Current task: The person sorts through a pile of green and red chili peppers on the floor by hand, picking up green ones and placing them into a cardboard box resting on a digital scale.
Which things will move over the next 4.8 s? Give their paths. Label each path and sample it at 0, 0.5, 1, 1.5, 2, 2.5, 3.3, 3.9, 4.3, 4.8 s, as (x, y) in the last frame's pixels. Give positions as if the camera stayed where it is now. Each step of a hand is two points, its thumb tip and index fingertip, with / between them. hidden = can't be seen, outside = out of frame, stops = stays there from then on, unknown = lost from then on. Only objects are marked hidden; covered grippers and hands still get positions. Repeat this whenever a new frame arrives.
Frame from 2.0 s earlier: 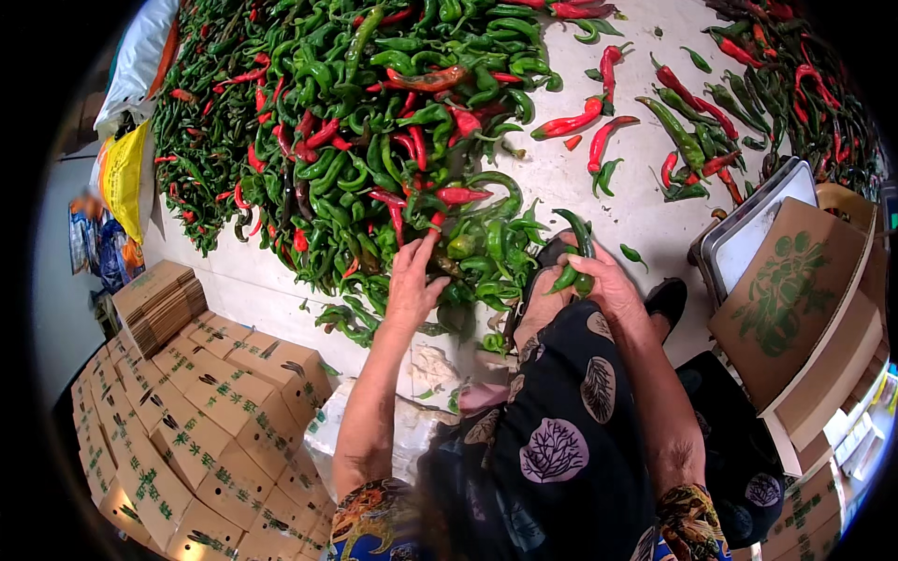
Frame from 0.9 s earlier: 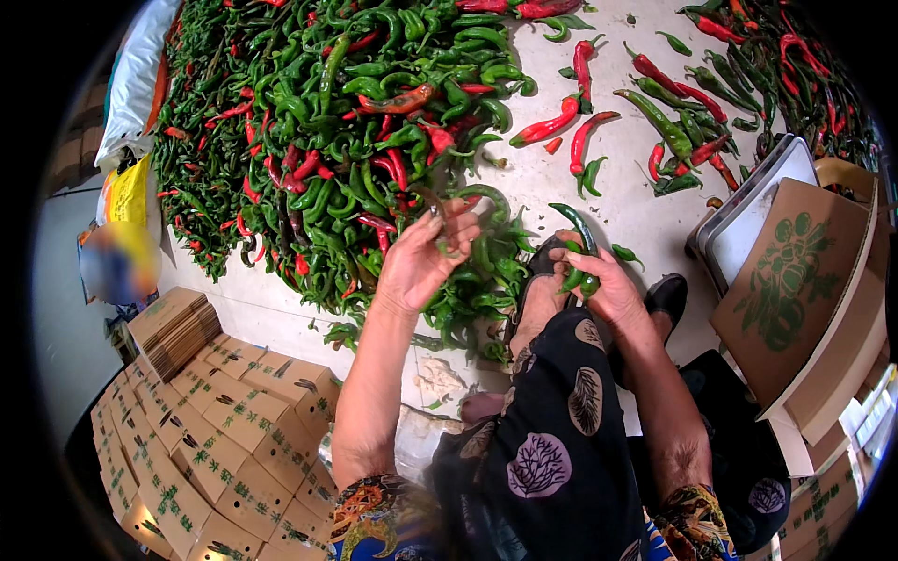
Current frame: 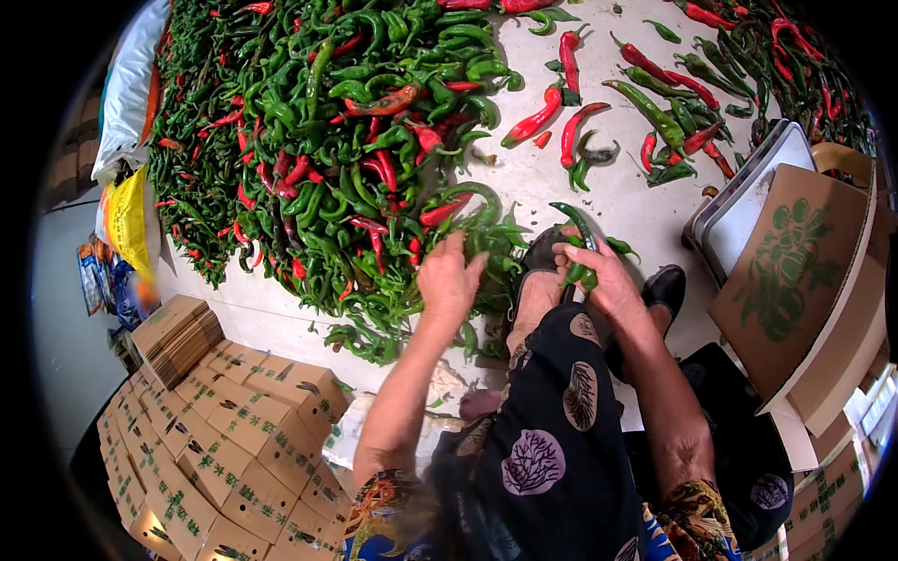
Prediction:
bunch of green chili peppers: (579, 269) (550, 261) (564, 252) (587, 259) (590, 253) (609, 246) (620, 321) (856, 441) hidden hidden
long dark green chili pepper: (578, 222) (559, 230) (575, 232) (597, 218) (602, 213) (622, 223) (606, 240) hidden hidden hidden
left hand: (477, 254)/(460, 236) (540, 286)/(533, 266) (565, 276)/(549, 260) (493, 242)/(508, 226) (567, 259)/(568, 224) (597, 281)/(593, 241) (545, 224)/(538, 200) unknown
right hand: (572, 248)/(565, 232) (550, 261)/(548, 241) (562, 255)/(564, 229) (596, 248)/(589, 224) (587, 254)/(588, 219) (596, 261)/(606, 230) (610, 356)/(600, 302) (841, 451)/(875, 415) (742, 440)/(765, 418) (560, 297)/(552, 279)

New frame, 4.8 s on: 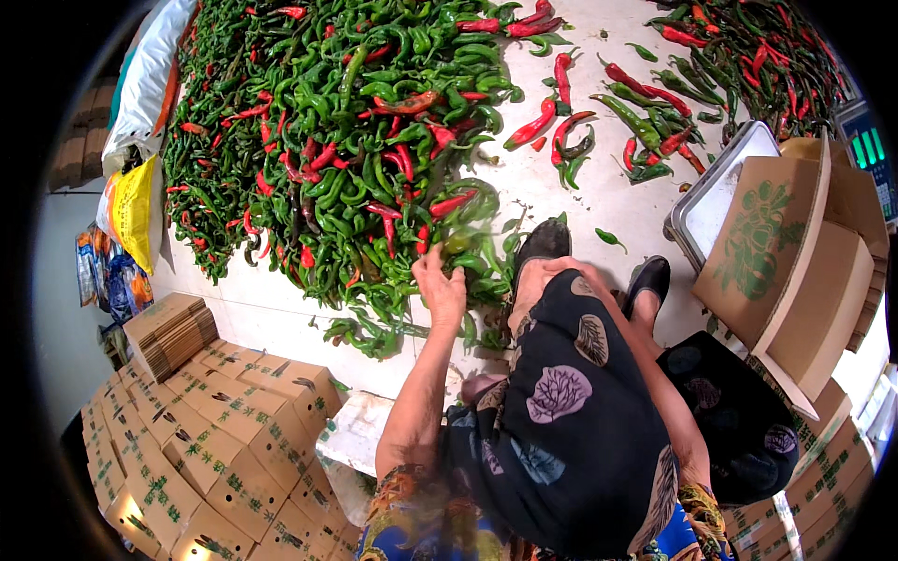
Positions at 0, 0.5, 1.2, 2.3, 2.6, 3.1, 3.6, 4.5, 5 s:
bunch of green chili peppers: hidden hidden hidden (546, 268) (541, 268) (540, 266) (531, 254) (579, 260) (581, 259)
left hand: (459, 269)/(439, 244) (453, 266)/(453, 239) (444, 279)/(437, 262) (445, 289)/(425, 269) (456, 264)/(456, 259) (467, 248)/(447, 227) (516, 265)/(506, 228) (446, 297)/(434, 268) (461, 265)/(455, 257)
right hand: (553, 282)/(546, 267) (531, 266)/(531, 257) (542, 248)/(541, 239) (528, 257)/(526, 257) (519, 256)/(510, 254) (525, 257)/(524, 248) (517, 253)/(514, 234) (579, 245)/(574, 238) (579, 248)/(573, 241)

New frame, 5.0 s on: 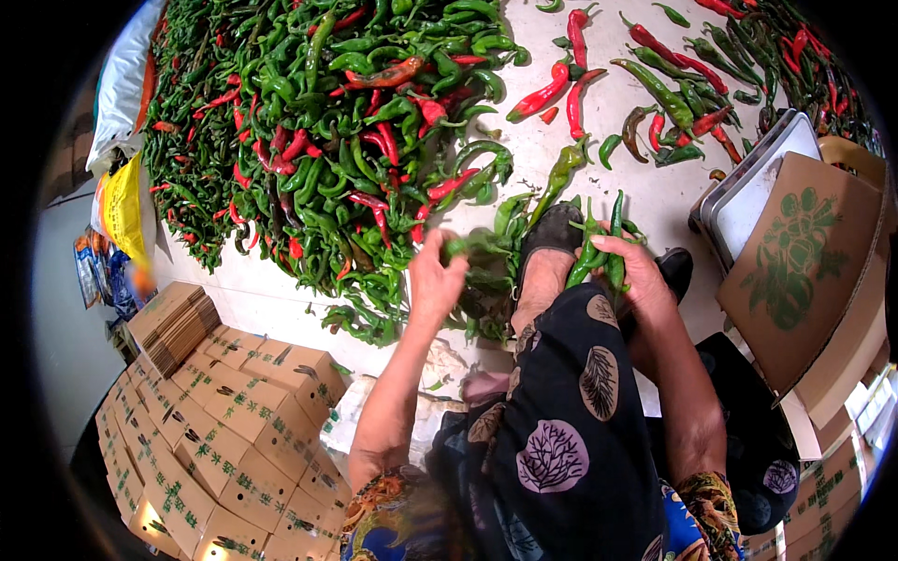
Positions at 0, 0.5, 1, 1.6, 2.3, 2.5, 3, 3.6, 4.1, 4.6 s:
bunch of green chili peppers: (599, 250) (595, 245) (617, 241) (615, 250) (600, 253) (605, 253) (618, 250) (615, 250) hidden hidden
handful of curly green chili peppers: hidden hidden hidden (454, 239) (474, 219) (489, 212) (444, 237) (478, 275) hidden hidden
short green chili pepper: (463, 247) (482, 211) hidden hidden hidden hidden hidden hidden hidden hidden
left hand: (462, 253)/(455, 244) (493, 214)/(482, 206) (404, 411)/(408, 409) (437, 261)/(431, 246) (472, 233)/(454, 209) (492, 234)/(462, 198) (457, 241)/(448, 225) (487, 280)/(477, 259) unknown
right hand: (598, 238)/(590, 227) (595, 230)/(589, 216) (622, 226)/(612, 211) (614, 237)/(607, 225) (601, 242)/(592, 228) (606, 239)/(599, 224) (621, 234)/(614, 219) (616, 235)/(611, 216) unknown

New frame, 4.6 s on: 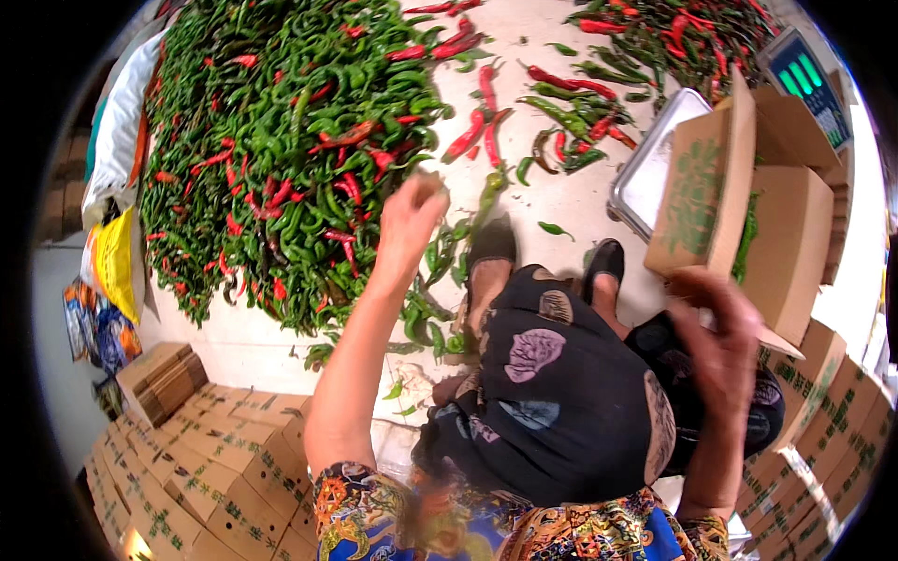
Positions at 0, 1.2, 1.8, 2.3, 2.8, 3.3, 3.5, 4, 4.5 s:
bunch of green chili peppers: hidden hidden hidden (478, 260) (454, 279) (475, 257) (466, 262) (485, 245) (481, 248)
left hand: (442, 197)/(439, 186) (437, 268)/(424, 250) (427, 343)/(412, 334) (416, 309)/(404, 298) (451, 296)/(439, 280) (427, 321)/(413, 313) (433, 300)/(422, 291) (448, 355)/(440, 336) (457, 264)/(454, 250)
right hand: (682, 307)/(685, 272) (507, 203)/(504, 188) (484, 238)/(469, 220) (459, 256)/(459, 261) (441, 286)/(435, 277) (460, 265)/(453, 252) (447, 281)/(446, 254) (474, 244)/(471, 235) (476, 267)/(470, 246)

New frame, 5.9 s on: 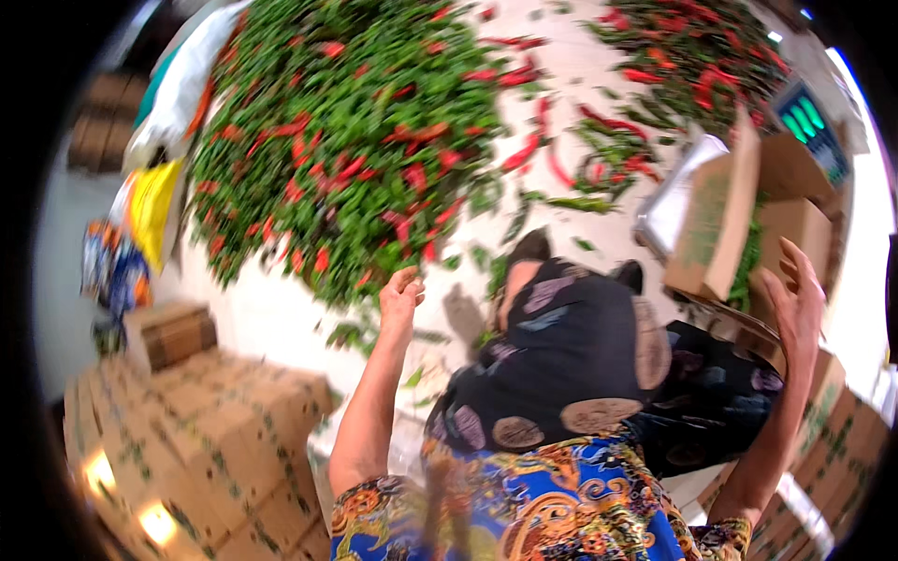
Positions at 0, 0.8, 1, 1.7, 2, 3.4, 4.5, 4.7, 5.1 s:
bunch of green chili peppers: hidden (423, 304) (440, 295) (534, 254) (542, 231) (510, 282) (520, 283) (512, 290) (499, 308)
cluster of curly green chili peppers: (354, 337) (354, 337) (354, 337) (363, 352) (418, 289) (429, 276) stops
left hand: (415, 286)/(413, 273) (427, 313)/(406, 312) (450, 309)/(442, 306) (373, 357)/(345, 363) (436, 297)/(424, 292) (416, 290)/(412, 279) (405, 444)/(406, 427) (452, 347)/(439, 339) (484, 318)/(477, 311)
right hand: (760, 275)/(775, 242) (521, 296)/(519, 285) (501, 291)/(502, 283) (523, 248)/(523, 246) (536, 218)/(535, 218) (494, 275)/(495, 270) (507, 275)/(508, 272) (502, 287)/(502, 281) (486, 300)/(485, 292)

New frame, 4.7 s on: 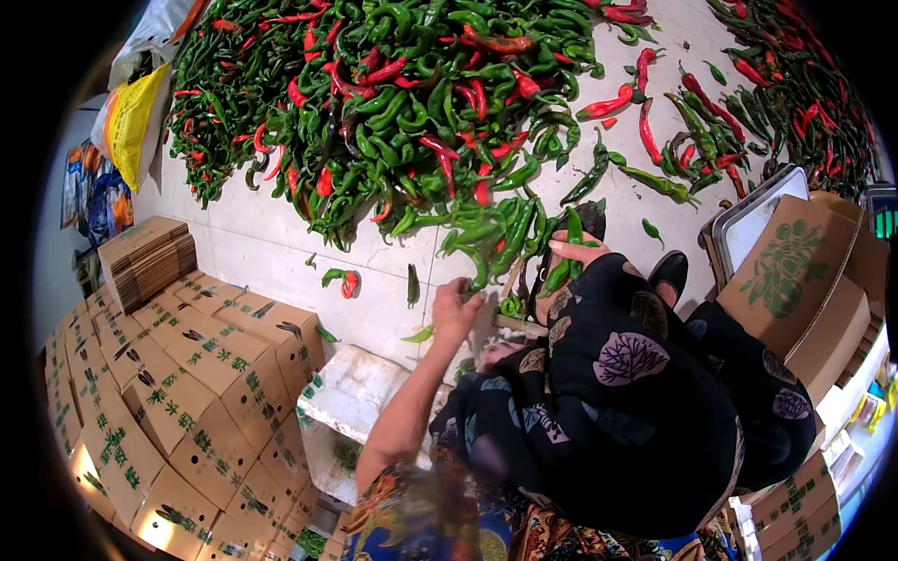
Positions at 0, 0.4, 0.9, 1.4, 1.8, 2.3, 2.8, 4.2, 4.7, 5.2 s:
bunch of green chili peppers: (567, 252) (550, 272) (570, 243) (573, 239) (576, 236) (617, 208) (700, 211) hidden hidden hidden
handful of curved green chili peppers: hidden hidden (458, 225) (466, 249) (517, 182) (566, 207) (676, 206) hidden hidden hidden
curved green chili pepper: hidden hidden hidden hidden hidden hidden hidden (587, 173) (611, 179) (628, 207)
left hand: (479, 298)/(465, 285) (533, 283)/(526, 270) (462, 245)/(466, 225) (441, 248)/(452, 231) (528, 192)/(514, 174) (573, 174)/(584, 172) (682, 163)/(690, 170) (631, 256)/(629, 238) (594, 194)/(590, 177) (556, 186)/(551, 170)
right hand: (556, 246)/(555, 237) (536, 259)/(534, 245) (566, 237)/(556, 239) (568, 255)/(561, 231) (576, 234)/(565, 230) (639, 199)/(624, 182) (739, 196)/(725, 173) (638, 241)/(624, 240) (630, 240)/(620, 240) (632, 238)/(624, 228)

